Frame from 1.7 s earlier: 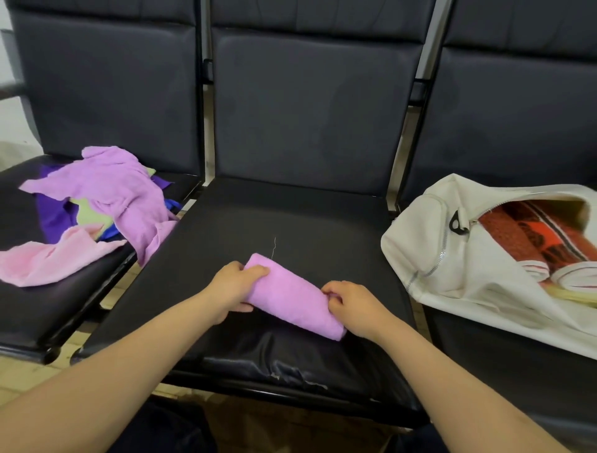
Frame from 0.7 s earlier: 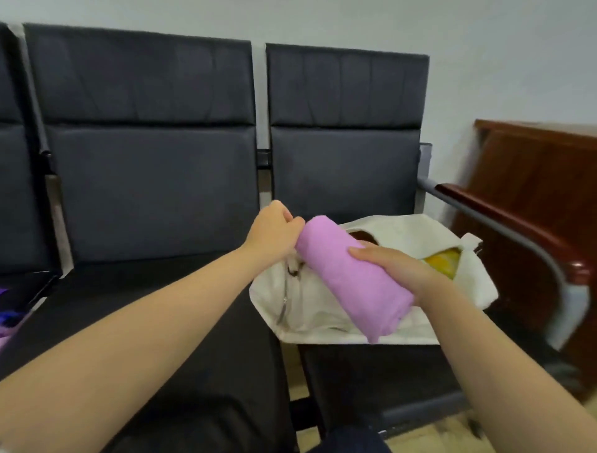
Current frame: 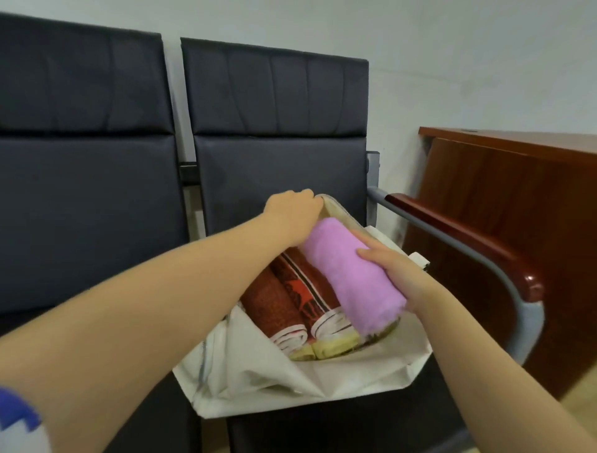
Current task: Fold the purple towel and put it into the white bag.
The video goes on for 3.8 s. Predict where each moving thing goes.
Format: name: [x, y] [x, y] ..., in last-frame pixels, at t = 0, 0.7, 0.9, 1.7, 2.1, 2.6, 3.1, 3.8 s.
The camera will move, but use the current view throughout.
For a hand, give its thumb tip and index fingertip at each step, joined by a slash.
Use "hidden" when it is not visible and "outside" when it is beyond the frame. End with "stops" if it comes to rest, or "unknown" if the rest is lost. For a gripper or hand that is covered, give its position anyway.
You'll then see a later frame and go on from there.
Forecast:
light purple towel: [353, 276] [345, 285] [345, 289] [321, 273] stops
light purple towel: outside outside outside outside outside outside outside [57, 446]
white bag: [312, 346] [310, 345] [314, 344] [321, 311] stops
left hand: [305, 215]/[313, 201] [314, 231]/[323, 217] [311, 232]/[321, 216] [103, 296]/[93, 242] outside outside outside outside
right hand: [354, 247]/[342, 230] [337, 251]/[336, 255] [329, 309]/[343, 314] [94, 287]/[105, 280] outside outside outside outside

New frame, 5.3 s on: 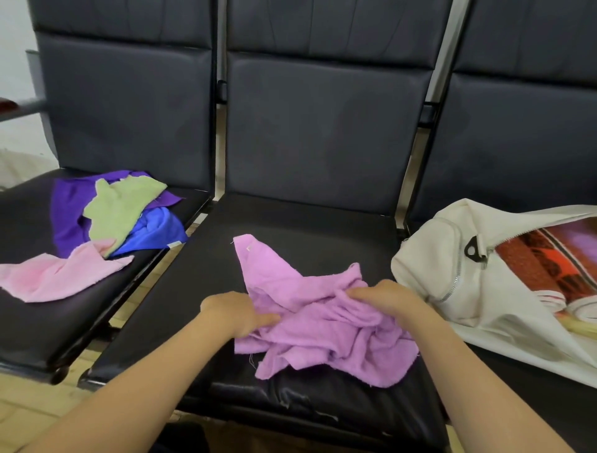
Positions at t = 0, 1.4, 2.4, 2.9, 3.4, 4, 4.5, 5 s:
light purple towel: [322, 318] [350, 201] [346, 178] [319, 230] [341, 171] [339, 220] [328, 185] [353, 232]
left hand: [274, 314]/[249, 324] [200, 41]/[181, 31] [174, 14]/[187, 29] [271, 87]/[283, 81] [288, 52]/outside [270, 94]/[271, 92] [277, 22]/[233, 46] [290, 114]/[246, 113]
right hand: [350, 292]/[363, 303] outside outside [410, 70]/[410, 75] [395, 19]/outside [430, 52]/[442, 57] [457, 32]/[455, 20] [449, 44]/[439, 40]

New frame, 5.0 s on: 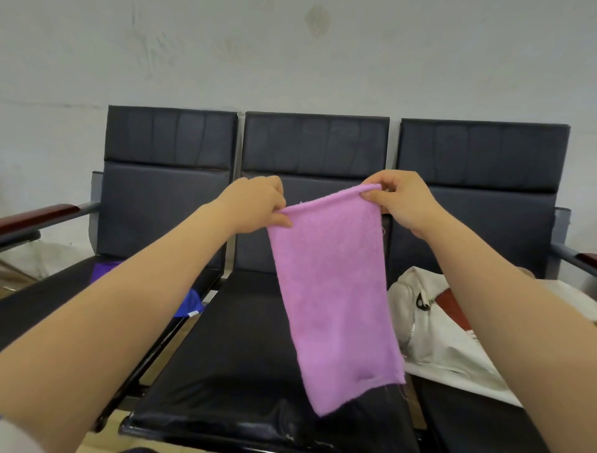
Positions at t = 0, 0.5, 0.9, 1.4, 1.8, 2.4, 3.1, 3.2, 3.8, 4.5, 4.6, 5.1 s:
light purple towel: [336, 294] [319, 268] [319, 304] [311, 263] [299, 364] [297, 368] [297, 367] [298, 371] [299, 374] [299, 379] [298, 377] [300, 387]
left hand: [290, 222]/[266, 222] [288, 194]/[269, 197] [276, 198]/[278, 200] [272, 259]/[278, 250] [254, 419]/[259, 415] [258, 384]/[255, 378] [260, 376]/[266, 378] [262, 371]/[265, 372] [265, 392]/[270, 377] [276, 380]/[273, 376] [275, 396]/[274, 373] [270, 367]/[260, 380]
right hand: [365, 190]/[359, 190] [373, 203]/[370, 196] [362, 202]/[359, 200] [352, 265]/[350, 261] [350, 432]/[350, 426] [335, 390]/[341, 394] [334, 384]/[332, 391] [333, 378]/[333, 380] [328, 411]/[326, 390] [328, 386]/[324, 383] [324, 406]/[322, 384] [333, 380]/[337, 387]

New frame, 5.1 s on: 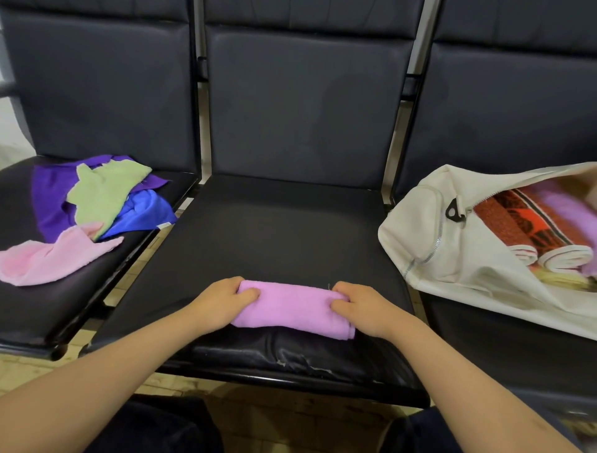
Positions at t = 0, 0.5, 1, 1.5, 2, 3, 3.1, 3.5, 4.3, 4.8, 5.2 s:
light purple towel: [294, 308] [291, 301] [298, 292] [283, 270] [321, 276] outside outside outside outside outside outside
white bag: [490, 257] [490, 257] [490, 257] [490, 257] [490, 257] [490, 257] [490, 257] [497, 279] [505, 271] [511, 273] [517, 271]
left hand: [257, 287]/[246, 300] [262, 317]/[268, 286] [261, 271]/[258, 249] [293, 250]/[296, 253] [331, 248]/[329, 249] [575, 186]/[561, 176] [593, 193]/outside outside outside outside outside
right hand: [333, 300]/[338, 308] [315, 324]/[315, 289] [320, 283]/[325, 295] [289, 290]/[303, 263] [327, 255]/[325, 255] outside outside outside outside outside [586, 214]/[587, 197]

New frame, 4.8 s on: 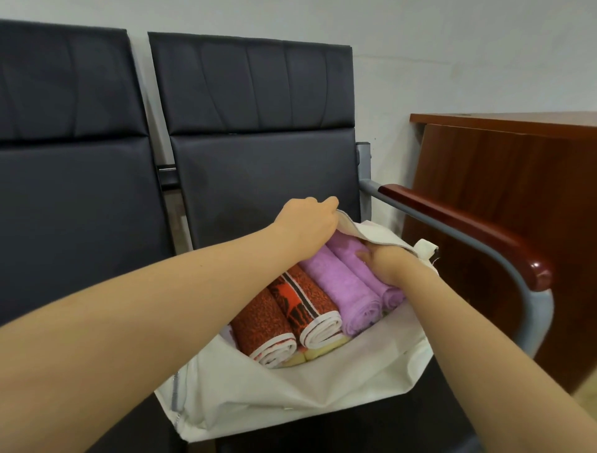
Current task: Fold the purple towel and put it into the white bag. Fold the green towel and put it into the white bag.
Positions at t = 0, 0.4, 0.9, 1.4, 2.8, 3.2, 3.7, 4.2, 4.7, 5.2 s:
light purple towel: [362, 263] [356, 250] hidden hidden hidden hidden hidden hidden hidden hidden
white bag: [303, 350] [303, 348] [192, 384] stops
left hand: [319, 219]/[326, 214] [319, 221]/[335, 203] [270, 224]/[279, 207] outside outside outside outside outside outside outside
right hand: [358, 252]/[361, 239] [341, 263]/[342, 244] [276, 240]/[281, 239] outside outside outside outside outside outside [41, 364]/[39, 370]

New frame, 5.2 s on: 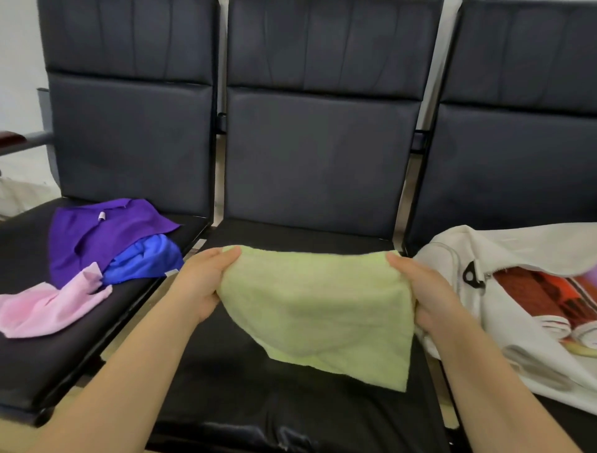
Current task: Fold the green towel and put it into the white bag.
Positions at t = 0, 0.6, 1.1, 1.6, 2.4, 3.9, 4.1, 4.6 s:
green towel: [322, 308] [311, 320] [318, 321] [304, 261] [314, 264] [302, 343] [300, 341] [303, 345]
left hand: [239, 250]/[240, 250] [300, 293]/[318, 262] [305, 296]/[301, 241] [262, 210]/[263, 203] [274, 196]/[287, 192] [266, 375]/[259, 374] [279, 377]/[283, 379] [275, 354]/[279, 363]
right hand: [383, 255]/[376, 259] [298, 280]/[298, 258] [322, 274]/[314, 263] [360, 208]/[363, 204] [378, 203]/[372, 202] [336, 380]/[345, 377] [332, 381]/[327, 377] [338, 362]/[337, 373]

